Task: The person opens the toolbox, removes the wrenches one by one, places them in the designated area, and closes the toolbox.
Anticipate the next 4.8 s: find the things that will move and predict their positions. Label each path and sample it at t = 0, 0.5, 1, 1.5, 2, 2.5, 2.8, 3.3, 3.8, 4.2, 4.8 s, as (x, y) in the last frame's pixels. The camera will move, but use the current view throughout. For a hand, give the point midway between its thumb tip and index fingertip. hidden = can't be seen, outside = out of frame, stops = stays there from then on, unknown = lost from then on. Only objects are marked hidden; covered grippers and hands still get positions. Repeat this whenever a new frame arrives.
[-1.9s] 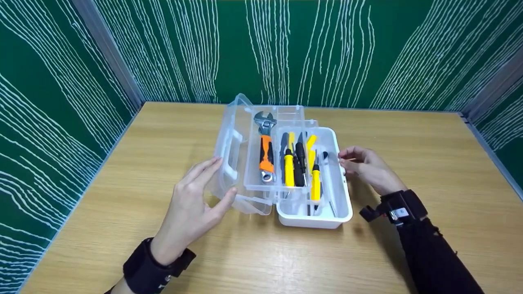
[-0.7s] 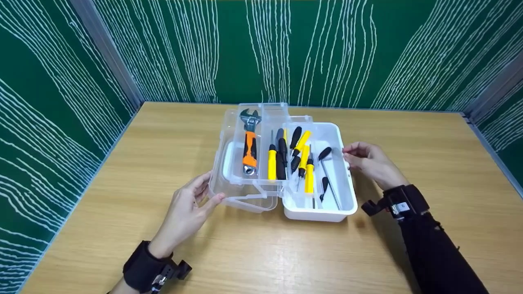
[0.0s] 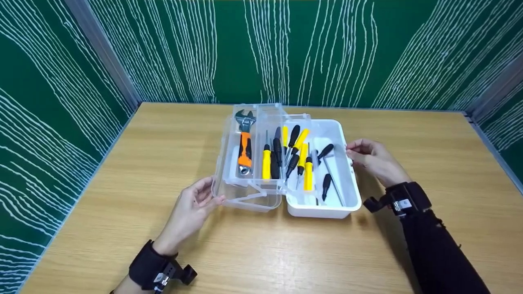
left hand: (231, 186) (230, 187) (230, 189) (232, 191) (229, 189) (218, 170) (224, 152) (242, 131) (251, 129) (255, 125) (256, 128)
right hand: (356, 150) (356, 151) (357, 152) (357, 152) (356, 150) (361, 140) (362, 135) (358, 136) (349, 141) (340, 148) (329, 154)

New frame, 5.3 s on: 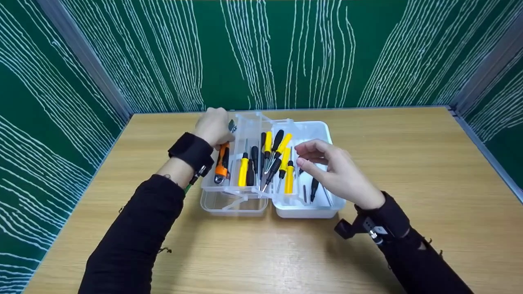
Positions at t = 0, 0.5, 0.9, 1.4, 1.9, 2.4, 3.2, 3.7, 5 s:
orange-handled adjustable wrench: (224, 151) (221, 152) (219, 150) (216, 144) (219, 134) (224, 131) (245, 138) (257, 143) (270, 139)
left hand: (241, 134) (239, 135) (239, 134) (234, 128) (230, 117) (233, 112) (249, 117) (260, 122) (265, 124)
right hand: (307, 157) (306, 158) (307, 156) (299, 153) (292, 146) (282, 147) (270, 155) (271, 157) (281, 151)

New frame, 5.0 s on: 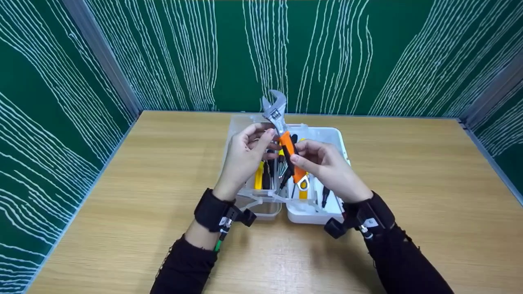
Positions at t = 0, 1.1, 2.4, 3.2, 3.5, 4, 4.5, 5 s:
orange-handled adjustable wrench: (288, 143) (329, 141) (368, 156) (377, 169) (377, 172) (376, 176) stops
left hand: (285, 128) (276, 130) (270, 131) (269, 132) (268, 131) (267, 131) stops
right hand: (299, 155) (341, 154) (378, 164) (386, 173) (387, 175) (387, 178) (386, 181) (386, 184)

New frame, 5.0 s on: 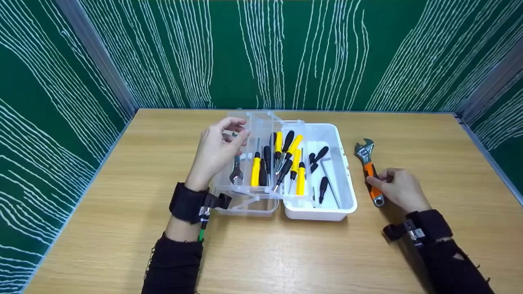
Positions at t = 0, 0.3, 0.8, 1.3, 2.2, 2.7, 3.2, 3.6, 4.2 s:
left hand: (259, 127) (258, 127) (258, 127) (258, 127) (257, 128) (262, 133) (273, 141) (266, 137) (253, 132)
right hand: (382, 179) (383, 179) (384, 179) (381, 181) (383, 162) (354, 152) (323, 150) (305, 153) (301, 159)

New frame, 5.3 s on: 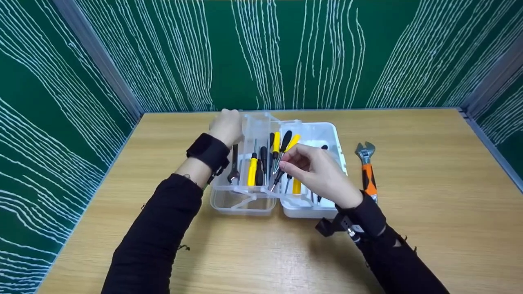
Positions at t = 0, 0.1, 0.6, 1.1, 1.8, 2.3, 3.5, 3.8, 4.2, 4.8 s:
silver open-ended wrench: (235, 158) (235, 158) (233, 156) (229, 155) (226, 149) (234, 145) (268, 150) (273, 154) (275, 155) (283, 151)
left hand: (248, 128) (248, 128) (250, 131) (247, 131) (239, 124) (248, 114) (274, 121) (277, 124) (278, 127) (282, 129)

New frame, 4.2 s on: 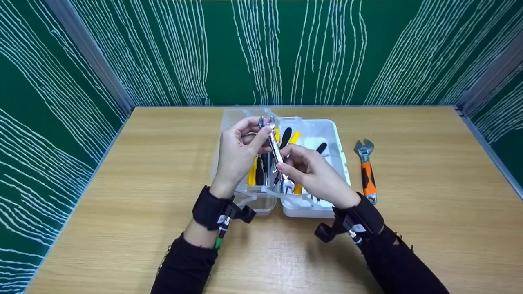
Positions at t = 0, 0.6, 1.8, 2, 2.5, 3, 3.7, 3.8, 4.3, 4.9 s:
silver open-ended wrench: (277, 154) (285, 149) (338, 146) (347, 148) (367, 154) (383, 162) (391, 167) stops
left hand: (281, 124) (284, 126) (284, 139) (280, 138) (273, 138) (269, 139) (263, 132) stops
right hand: (288, 164) (297, 162) (347, 156) (356, 156) (375, 160) (391, 166) (401, 170) (400, 170) (401, 172) (401, 174)

